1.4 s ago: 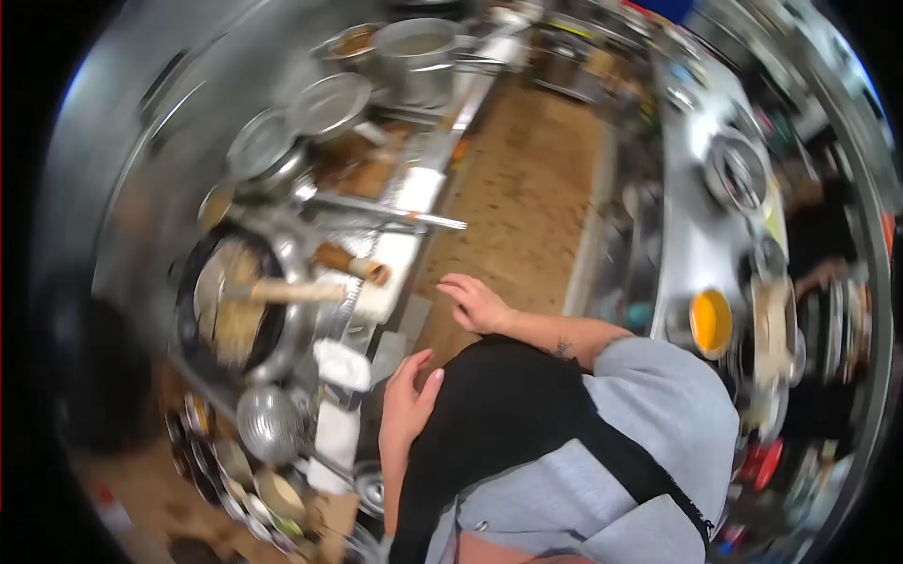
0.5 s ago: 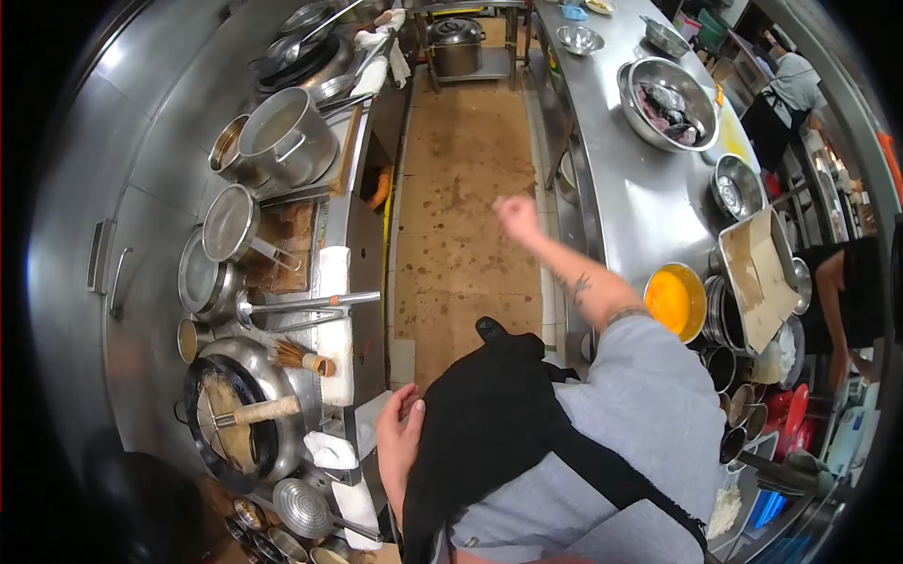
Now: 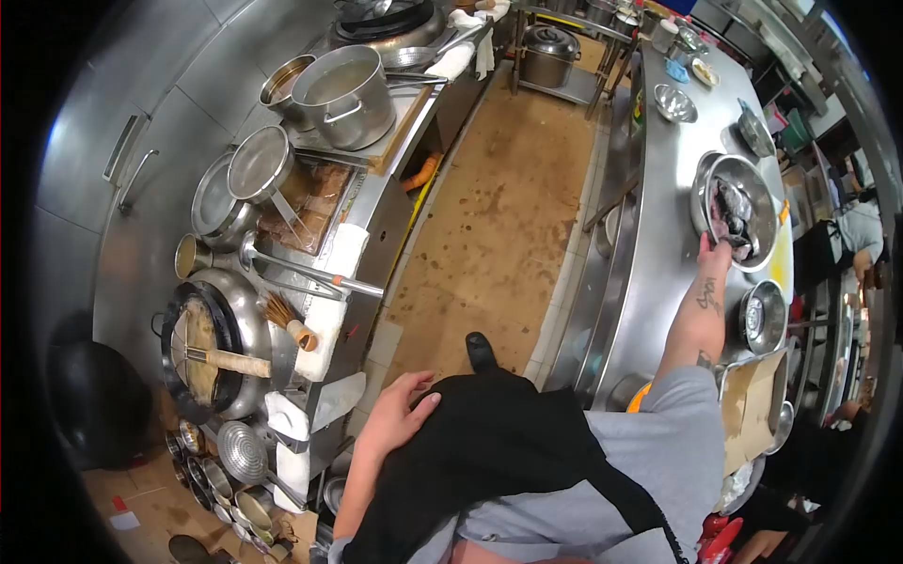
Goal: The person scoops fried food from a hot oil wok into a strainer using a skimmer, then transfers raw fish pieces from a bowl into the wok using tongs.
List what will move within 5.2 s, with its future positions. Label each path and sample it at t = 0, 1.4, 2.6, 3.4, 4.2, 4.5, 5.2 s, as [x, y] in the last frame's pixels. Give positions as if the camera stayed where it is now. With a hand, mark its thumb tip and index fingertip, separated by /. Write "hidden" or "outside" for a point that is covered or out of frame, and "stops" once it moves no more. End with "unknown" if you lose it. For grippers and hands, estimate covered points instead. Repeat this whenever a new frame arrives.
wire mesh skimmer with wooden handle: [198, 355] [198, 355] [152, 328] [162, 306] [183, 351] [186, 359] [188, 347]
perforated steel strainer ladle: [246, 454] [246, 454] [243, 462] [227, 466] [248, 470] stops
large steel bowl of raw fish pieces: [735, 210] [605, 455] [605, 455] [605, 455] hidden hidden hidden
left hand: [435, 398]/[430, 375] [358, 467]/[355, 448] [276, 485]/[280, 484] [278, 483]/[274, 487] [294, 499]/[301, 486] [360, 501]/[368, 495] [334, 503]/[341, 496]
right hand: [723, 232]/[721, 226] [349, 312]/[345, 300] [244, 399]/[235, 389] [223, 345]/[216, 334] [223, 379]/[223, 377] [214, 391]/[216, 386] [218, 371]/[222, 370]

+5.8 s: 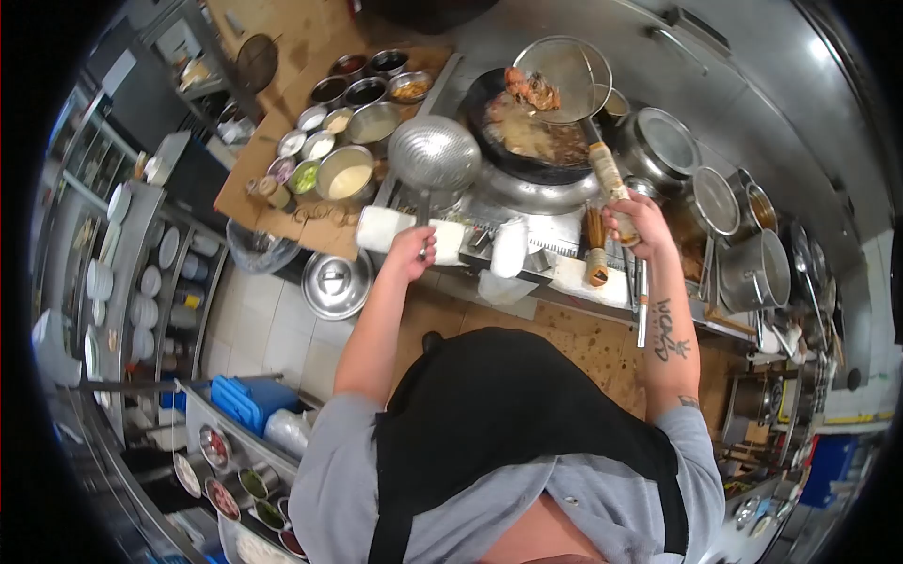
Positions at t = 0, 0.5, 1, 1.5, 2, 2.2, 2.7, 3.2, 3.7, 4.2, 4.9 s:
wire mesh skimmer with wooden handle: [571, 99] [447, 137] [542, 90] [588, 122] [564, 115] [557, 114] [550, 120] [590, 110] [553, 140] stops
perforated steel strainer ladle: [433, 158] [417, 175] [424, 187] [426, 186] [426, 186] [426, 186] [426, 186] [426, 186] [426, 186] [426, 186] [448, 181]
left hand: [433, 229]/[430, 232] [431, 233]/[426, 238] [424, 246]/[422, 249] unknown
right hand: [613, 203]/[609, 195] [539, 251]/[538, 214] [585, 219]/[596, 184] [613, 219]/[619, 197] [580, 193]/[580, 183] [586, 186]/[584, 177] [596, 187]/[592, 177] [622, 198]/[628, 184] [602, 203]/[599, 202] [619, 207]/[614, 205] [617, 214]/[607, 207]

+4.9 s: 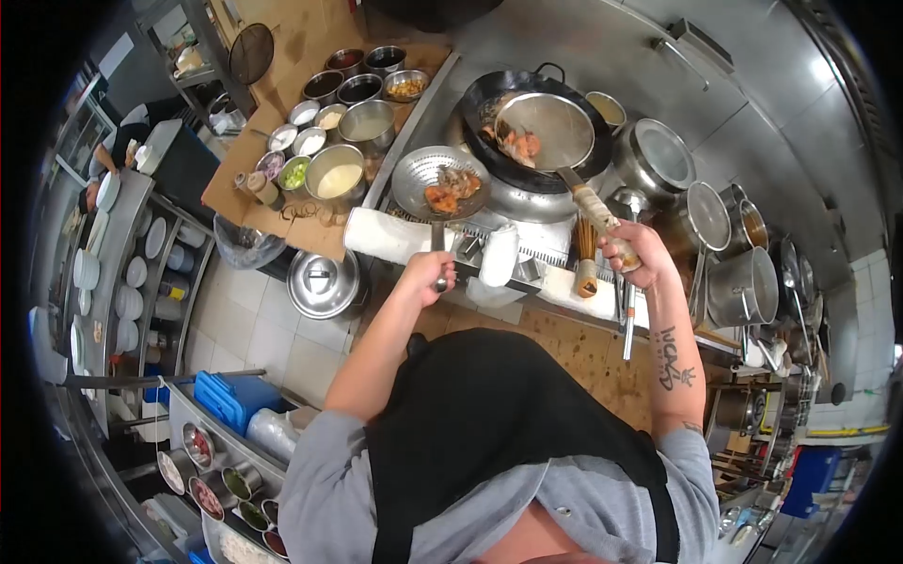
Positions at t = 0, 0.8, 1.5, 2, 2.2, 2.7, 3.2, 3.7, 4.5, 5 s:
wire mesh skimmer with wooden handle: [552, 145] [527, 89] [559, 108] [539, 127] [532, 124] [460, 122] [460, 102] [538, 110] [563, 101] [567, 111]
perforated steel strainer ladle: [440, 188] [417, 184] [426, 194] [453, 169] [449, 167] [423, 173] [419, 190] [421, 185] [410, 155] [497, 80]
left hand: [452, 255]/[447, 259] [429, 243]/[426, 248] [435, 257]/[432, 259] [461, 240]/[458, 244] [460, 235]/[457, 238] [431, 245]/[427, 247] [418, 255]/[417, 258] [413, 249]/[415, 258] [405, 239]/[399, 240] [504, 152]/[495, 153]
right hand: [613, 232]/[603, 224] [568, 239]/[579, 207] [585, 197]/[583, 183] [589, 216]/[585, 205] [590, 223]/[583, 208] [550, 256]/[552, 219] [551, 246]/[558, 208] [586, 242]/[598, 212] [590, 243]/[603, 214] [563, 206]/[563, 191]

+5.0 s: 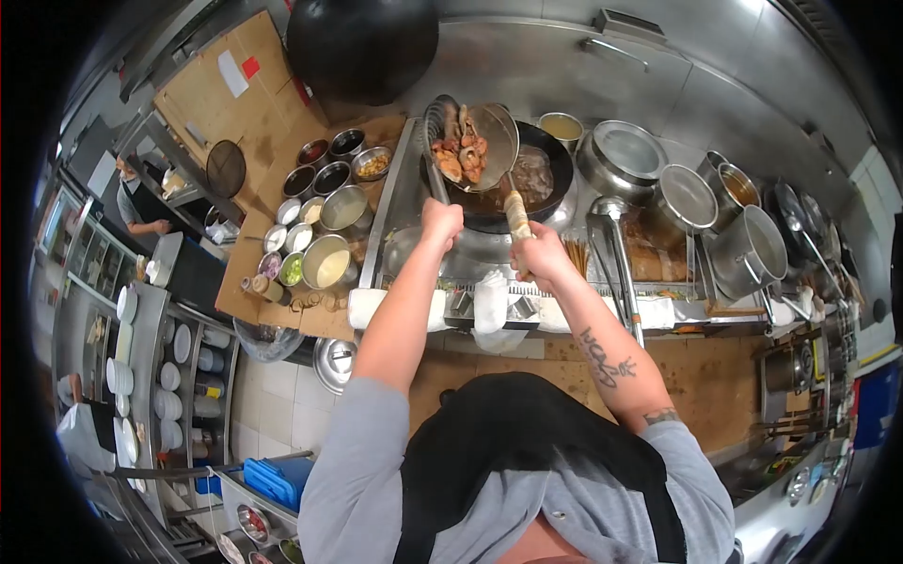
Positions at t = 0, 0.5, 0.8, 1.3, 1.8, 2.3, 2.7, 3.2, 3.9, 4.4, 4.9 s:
wire mesh skimmer with wooden handle: [488, 158] [533, 160] [535, 144] [504, 153] [494, 143] [509, 124] [501, 161] [506, 166] [506, 146] [497, 159] [525, 140]
perforated steel strainer ladle: [439, 141] [458, 150] [444, 145] [382, 198] [402, 253] stops
left hand: [457, 210]/[451, 212] [464, 202]/[465, 209] [441, 204]/[443, 211] [383, 284]/[379, 283] [398, 314]/[398, 316] [378, 337]/[390, 344] [374, 353]/[386, 353] [404, 324]/[391, 309] [435, 374]/[434, 362] [448, 393]/[447, 378] [451, 400]/[449, 386]
right hand: [517, 245]/[515, 231] [549, 236]/[543, 228] [566, 228]/[571, 204] [562, 272]/[566, 231] [568, 258]/[568, 223] [570, 239]/[570, 199] [554, 256]/[549, 226] [565, 315]/[590, 290] [551, 242]/[558, 213] [574, 245]/[567, 214] [573, 243]/[580, 214]

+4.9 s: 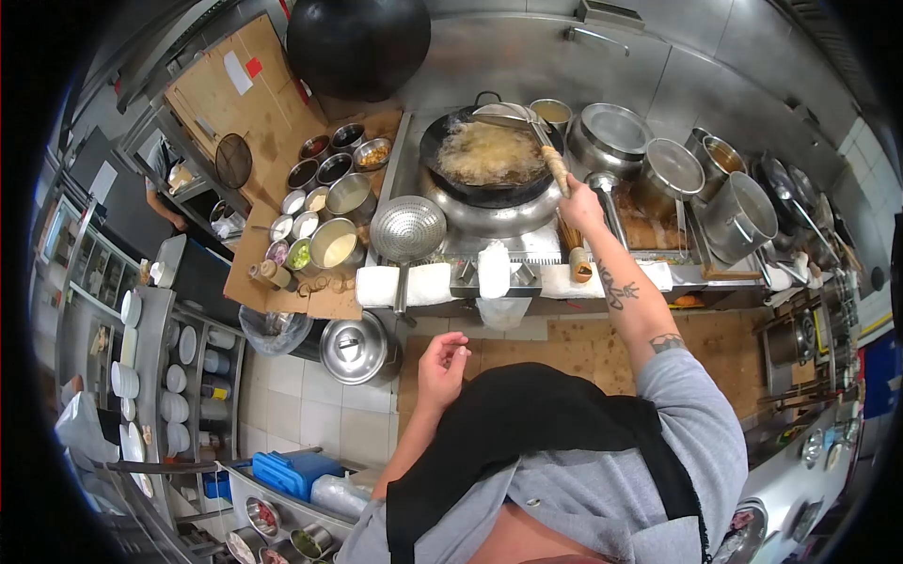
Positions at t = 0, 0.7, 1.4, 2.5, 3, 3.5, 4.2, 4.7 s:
wire mesh skimmer with wooden handle: [516, 118] [486, 121] [496, 143] stops
left hand: [462, 350]/[460, 336] [455, 341]/[453, 329] [492, 329]/[492, 316] [674, 423]/[672, 411] [611, 433]/[610, 412] [597, 468]/[610, 448] [669, 424]/[675, 411] [681, 477]/[674, 449]
right hand: [567, 201]/[571, 176] [538, 199]/[537, 170] [583, 252]/[599, 222] [666, 393]/[702, 369] [602, 420]/[618, 404] [590, 449]/[619, 412] [628, 468]/[633, 453] [646, 522]/[618, 494]

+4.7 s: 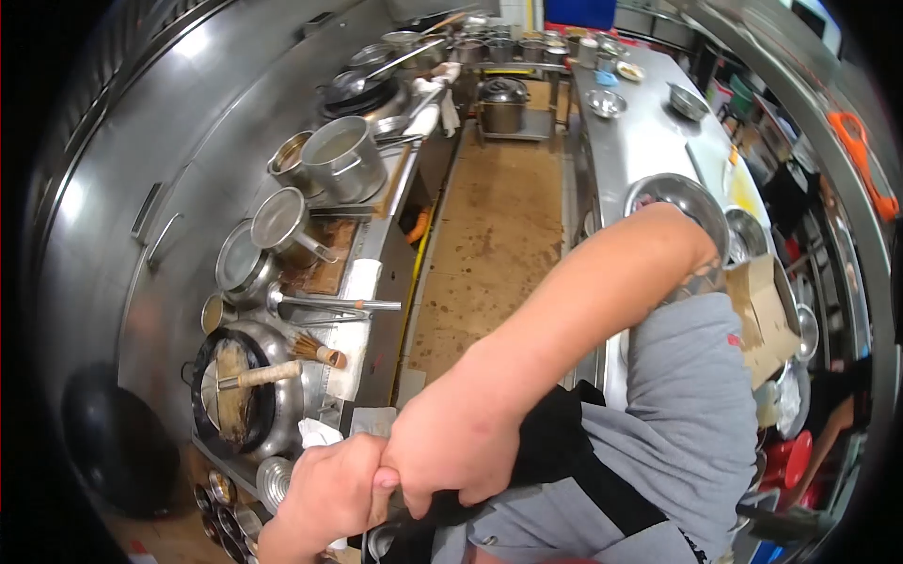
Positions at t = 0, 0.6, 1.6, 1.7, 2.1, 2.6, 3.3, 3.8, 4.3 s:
wire mesh skimmer with wooden handle: [226, 384] [226, 384] [226, 384] [226, 384] [226, 384] [221, 381] [199, 318] [216, 345] [230, 352]
left hand: [406, 469]/[381, 462] [351, 453]/[352, 434] [373, 511]/[355, 505] [360, 515]/[342, 507] [306, 493]/[297, 480] [332, 546]/[327, 543] [311, 542]/[307, 538] [309, 531]/[304, 526] [301, 515]/[298, 511]
right hand: [472, 492]/[427, 509] [411, 467]/[414, 450] [420, 531]/[400, 532] [402, 555]/outside [347, 437]/[306, 438] [278, 381]/[262, 353] [256, 360]/[253, 353] [258, 378]/[259, 379] [247, 379]/[248, 378]

